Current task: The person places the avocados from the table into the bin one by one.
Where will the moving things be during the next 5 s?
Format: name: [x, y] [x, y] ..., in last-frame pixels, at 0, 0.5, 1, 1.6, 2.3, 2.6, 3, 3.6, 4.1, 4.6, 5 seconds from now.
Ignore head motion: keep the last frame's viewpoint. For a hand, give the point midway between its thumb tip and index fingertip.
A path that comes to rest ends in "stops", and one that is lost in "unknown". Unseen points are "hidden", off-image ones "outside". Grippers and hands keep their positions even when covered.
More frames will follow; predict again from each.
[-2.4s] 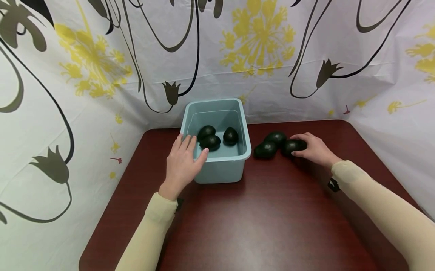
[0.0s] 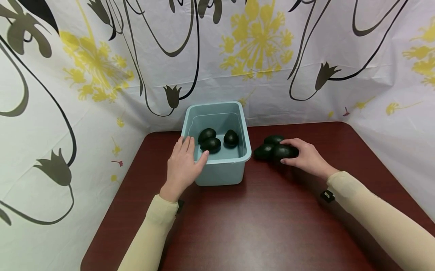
dark green oval avocado: [284, 153] [282, 147] [278, 142] [273, 138] [263, 136] [258, 136] [254, 137] [253, 136] [251, 136] stops
right hand: [285, 152] [283, 147] [281, 142] [273, 139] [264, 136] [259, 136] [255, 137] [254, 136] [252, 135] stops

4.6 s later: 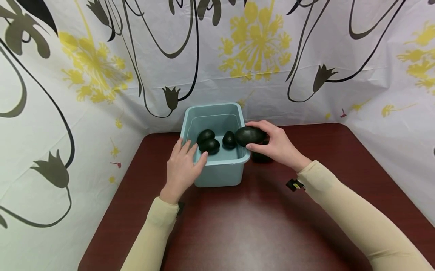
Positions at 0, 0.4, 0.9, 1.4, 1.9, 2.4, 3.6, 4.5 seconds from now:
dark green oval avocado: [250, 136] [249, 136] [246, 137] [241, 138] [236, 139] [231, 142] [227, 155] [227, 155]
right hand: [251, 136] [250, 135] [247, 136] [242, 138] [236, 140] [231, 143] [229, 146] [238, 141]

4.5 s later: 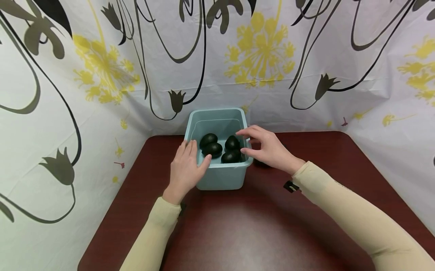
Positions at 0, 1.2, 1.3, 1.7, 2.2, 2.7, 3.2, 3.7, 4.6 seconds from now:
right hand: [243, 144] [264, 147] [266, 147] [271, 151] [276, 153] [273, 155] [270, 157] stops

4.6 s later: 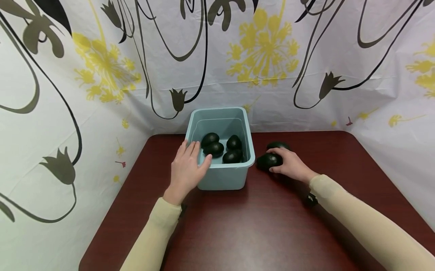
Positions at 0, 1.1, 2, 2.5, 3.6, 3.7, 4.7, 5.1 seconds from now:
dark green pear-shaped avocado: [269, 160] [272, 158] [271, 156] [270, 154] [268, 153] [268, 153] [269, 149] [268, 148]
right hand: [272, 160] [276, 158] [276, 156] [274, 154] [272, 153] [272, 153] [272, 148] [273, 147]

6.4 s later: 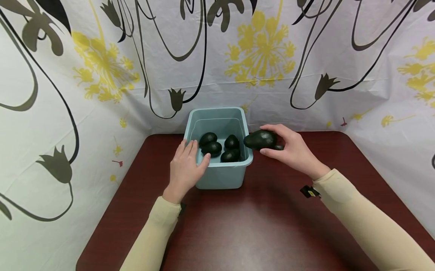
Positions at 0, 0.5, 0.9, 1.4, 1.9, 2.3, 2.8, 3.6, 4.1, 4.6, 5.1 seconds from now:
dark green pear-shaped avocado: [260, 140] [254, 141] [248, 142] [243, 142] [240, 142] [234, 150] [227, 160] stops
right hand: [265, 140] [259, 142] [253, 143] [248, 143] [244, 143] [244, 144] [245, 144] [247, 142] [252, 139] [259, 136] [265, 134]

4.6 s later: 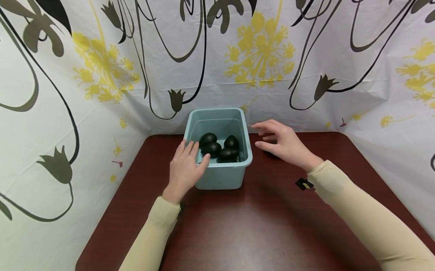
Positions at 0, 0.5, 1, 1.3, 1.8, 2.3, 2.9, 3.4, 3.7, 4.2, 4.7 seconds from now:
right hand: [258, 137] [265, 134] [269, 134] [270, 134] [275, 137] [280, 139] [281, 146] [280, 147] stops

